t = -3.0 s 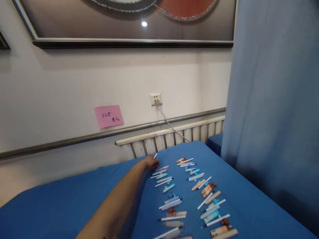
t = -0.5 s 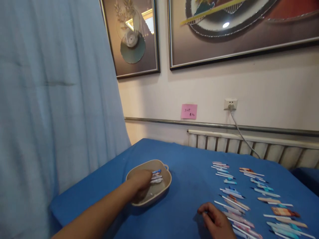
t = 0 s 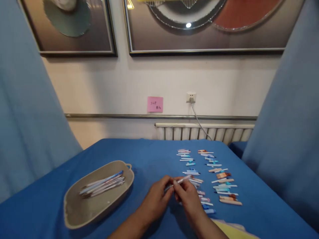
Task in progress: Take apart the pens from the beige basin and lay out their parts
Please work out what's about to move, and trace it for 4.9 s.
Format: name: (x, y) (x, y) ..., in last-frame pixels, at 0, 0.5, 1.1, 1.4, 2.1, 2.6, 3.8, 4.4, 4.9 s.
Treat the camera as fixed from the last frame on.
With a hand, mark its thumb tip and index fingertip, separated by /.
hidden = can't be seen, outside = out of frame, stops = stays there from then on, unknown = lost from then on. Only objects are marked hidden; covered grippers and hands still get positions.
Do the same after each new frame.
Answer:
translucent white pen barrel: (183, 179) (187, 176) (187, 178) (186, 179) (186, 179) (193, 176) (193, 178) (197, 179) (188, 181)
white pen refill: hidden hidden hidden hidden (174, 188) (174, 183) (176, 185) (181, 180) (174, 190)
translucent pen grip section: (170, 187) (172, 185) (171, 189) (172, 187) hidden hidden (167, 191) (164, 187) (165, 189)
left hand: (175, 187)/(177, 187) (171, 188)/(172, 191) (170, 182)/(172, 199) (171, 186)/(172, 198) (172, 188)/(171, 196) (169, 185)/(170, 191) (168, 183)/(169, 193) (165, 180)/(169, 183) (167, 184)/(168, 185)
right hand: (174, 181)/(172, 182) (181, 175)/(179, 180) (179, 179)/(177, 183) (179, 180)/(177, 184) (178, 181)/(177, 186) (186, 176)/(184, 185) (183, 178)/(185, 188) (188, 176)/(189, 183) (179, 180)/(182, 188)

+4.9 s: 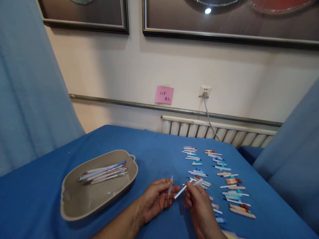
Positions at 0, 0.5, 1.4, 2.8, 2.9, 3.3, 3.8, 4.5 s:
translucent white pen barrel: (197, 183) (194, 184) hidden hidden (186, 181) (186, 183) (185, 182) (217, 192)
white pen refill: (181, 191) (178, 194) (176, 191) (178, 186) (177, 186) (179, 192) (181, 186) (213, 199)
left hand: (173, 182)/(173, 184) (178, 190)/(177, 193) (179, 192)/(176, 193) (181, 185)/(178, 193) (181, 183)/(179, 195) (183, 187)/(181, 197) (184, 190)/(180, 199) (230, 211)/(217, 211)
right hand: (188, 181)/(190, 190) (182, 183)/(184, 195) (190, 180)/(189, 185) unknown

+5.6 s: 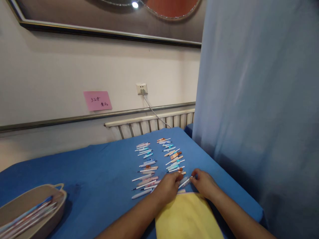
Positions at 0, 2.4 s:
left hand: (181, 183)/(186, 183) outside

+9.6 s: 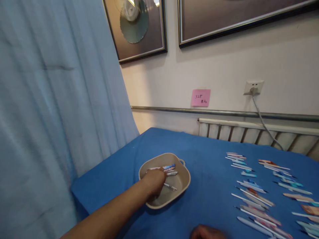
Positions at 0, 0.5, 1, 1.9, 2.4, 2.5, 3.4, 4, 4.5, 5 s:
white and pale pink pen: hidden (167, 193) (217, 191) (245, 175) (242, 176) (245, 175) (242, 174) (242, 175) (243, 177) (265, 178)

